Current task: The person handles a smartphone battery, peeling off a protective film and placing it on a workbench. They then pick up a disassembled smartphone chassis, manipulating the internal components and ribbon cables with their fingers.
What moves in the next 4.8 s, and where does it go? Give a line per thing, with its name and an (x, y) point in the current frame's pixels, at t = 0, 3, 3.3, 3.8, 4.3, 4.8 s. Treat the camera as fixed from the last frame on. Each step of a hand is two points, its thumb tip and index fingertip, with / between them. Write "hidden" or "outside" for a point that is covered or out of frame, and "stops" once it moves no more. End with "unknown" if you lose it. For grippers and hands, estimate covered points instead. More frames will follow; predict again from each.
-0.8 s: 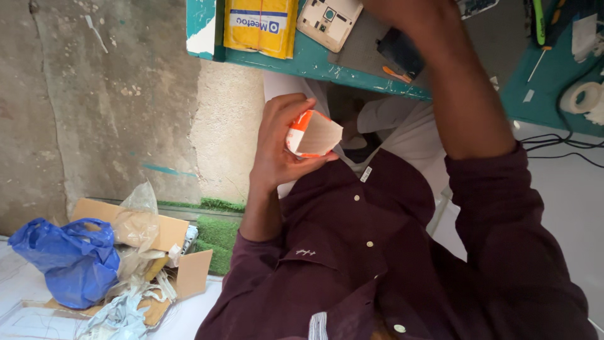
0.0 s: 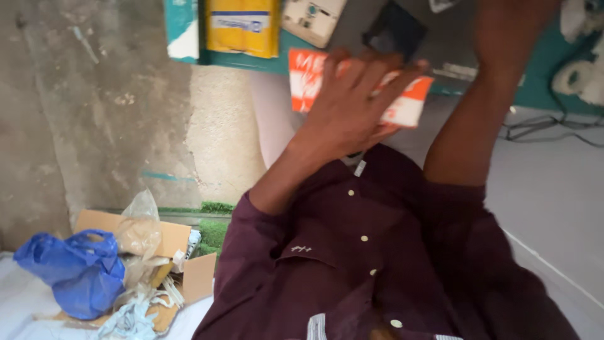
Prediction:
orange and white Mercury box: (359, 87) (460, 65) stops
small SIM tray with red card: hidden hidden outside (343, 78) (351, 99) (352, 105)

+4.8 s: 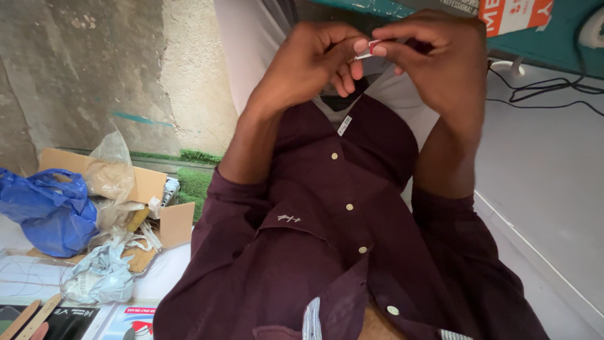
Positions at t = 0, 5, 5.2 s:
orange and white Mercury box: (517, 11) (215, 33) (226, 5)
left hand: (364, 39)/(372, 53) (250, 85)/outside (254, 61)/outside

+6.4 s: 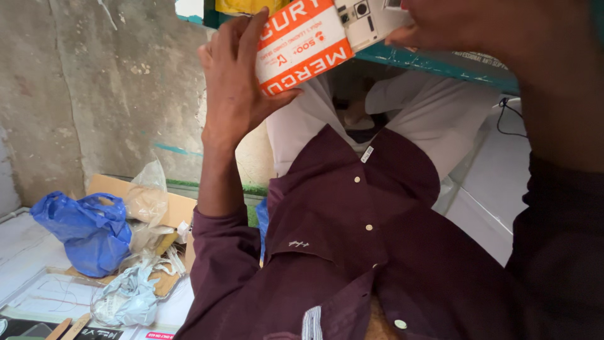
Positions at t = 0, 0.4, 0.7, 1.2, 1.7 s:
orange and white Mercury box: (293, 47) (313, 45) (321, 36) (323, 24) (343, 22)
cream phone back cover: hidden hidden hidden (413, 6) (416, 18)
left hand: (298, 94)/(263, 14) (321, 82)/(300, 6) (345, 67)/outside (341, 56)/outside (356, 56)/outside

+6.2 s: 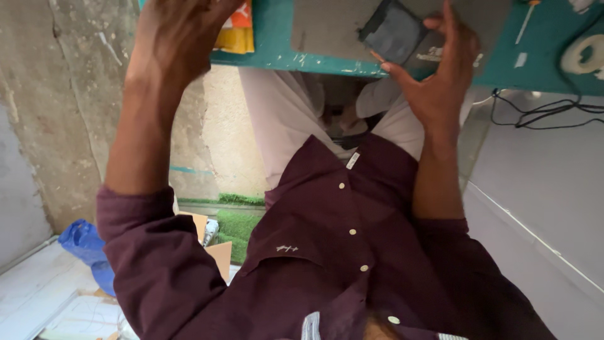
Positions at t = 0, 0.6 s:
right hand: (384, 70)/(446, 11) (390, 61)/outside

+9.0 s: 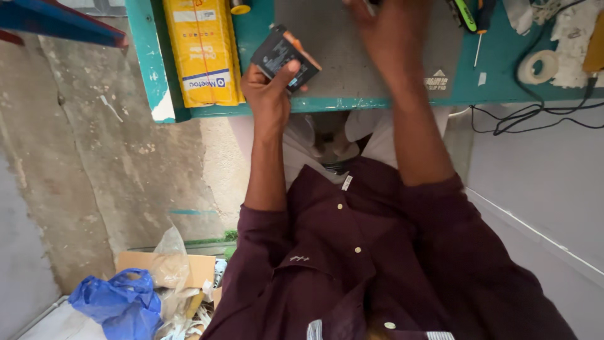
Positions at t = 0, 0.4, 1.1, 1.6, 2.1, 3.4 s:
black phone battery with orange tab: (285, 59) (307, 46) (337, 54) (319, 44) stops
disassembled smartphone chassis: (381, 24) (383, 18) (391, 64) (355, 48) (351, 45) (350, 52)
left hand: (295, 63)/(286, 44) (311, 47)/(306, 43) (334, 44)/(307, 28) (336, 62)/(354, 63) (348, 67)/(358, 68) (355, 76)/(360, 60)
right hand: (348, 0)/outside (363, 21)/outside (379, 94)/(453, 70) (345, 103)/(396, 72) (367, 71)/(375, 50) (368, 66)/(383, 52)

